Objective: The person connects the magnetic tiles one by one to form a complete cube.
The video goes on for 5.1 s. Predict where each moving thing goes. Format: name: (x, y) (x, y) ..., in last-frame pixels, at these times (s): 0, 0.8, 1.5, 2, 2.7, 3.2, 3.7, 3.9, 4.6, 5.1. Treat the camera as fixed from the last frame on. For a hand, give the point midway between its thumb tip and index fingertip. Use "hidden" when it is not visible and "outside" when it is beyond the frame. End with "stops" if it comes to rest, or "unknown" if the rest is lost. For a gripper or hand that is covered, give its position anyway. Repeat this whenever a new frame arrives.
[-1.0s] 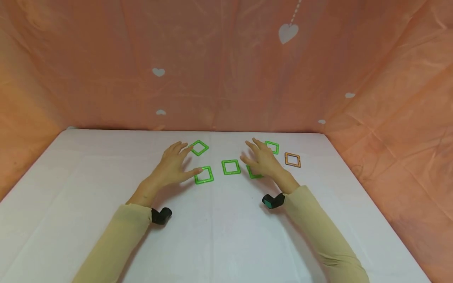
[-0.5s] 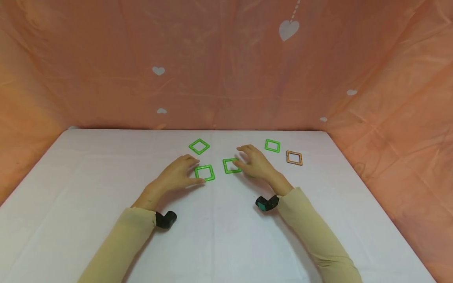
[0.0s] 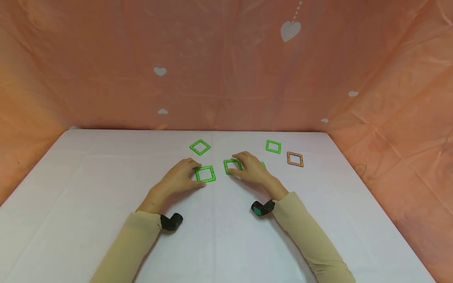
green square magnetic tile: (233, 167) (234, 168) (229, 166) (226, 165) (220, 167) (220, 167) (221, 166) (221, 165) (220, 162) (217, 161)
right hand: (228, 163) (224, 168) (223, 165) (224, 162) (219, 164) (219, 164) (222, 163) (222, 162) (224, 160) (219, 157)

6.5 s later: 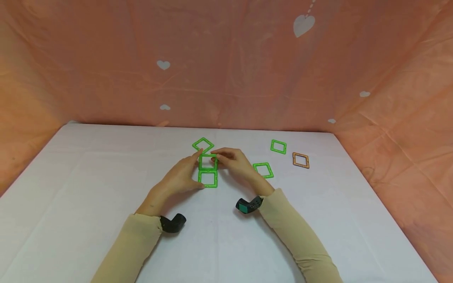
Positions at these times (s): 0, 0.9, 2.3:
right hand: (211, 155) (209, 143) (208, 147)

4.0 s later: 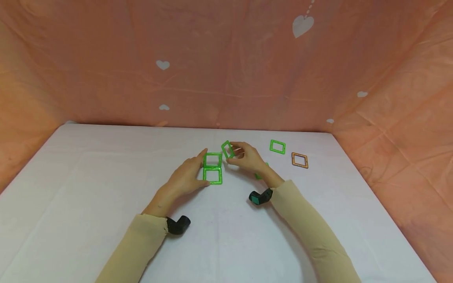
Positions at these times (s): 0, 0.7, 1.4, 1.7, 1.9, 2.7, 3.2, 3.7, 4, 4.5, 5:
green square magnetic tile: (228, 150) (228, 155) (228, 159) (229, 161) (229, 163) (226, 169) stops
right hand: (226, 152) (226, 156) (226, 161) (225, 163) (225, 165) (223, 171) (223, 171) (222, 172) (221, 172) (220, 166) (222, 163)

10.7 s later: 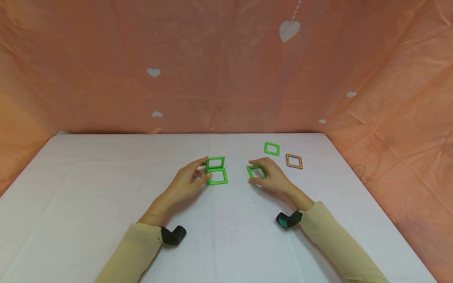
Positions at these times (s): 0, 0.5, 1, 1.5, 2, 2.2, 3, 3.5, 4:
green square magnetic tile: (258, 173) (258, 174) (259, 174) (258, 174) (255, 171) (252, 170) (244, 168) (237, 169) (233, 169)
right hand: (247, 172) (250, 174) (250, 175) (248, 174) (246, 172) (244, 171) (239, 168) (234, 168) (230, 167)

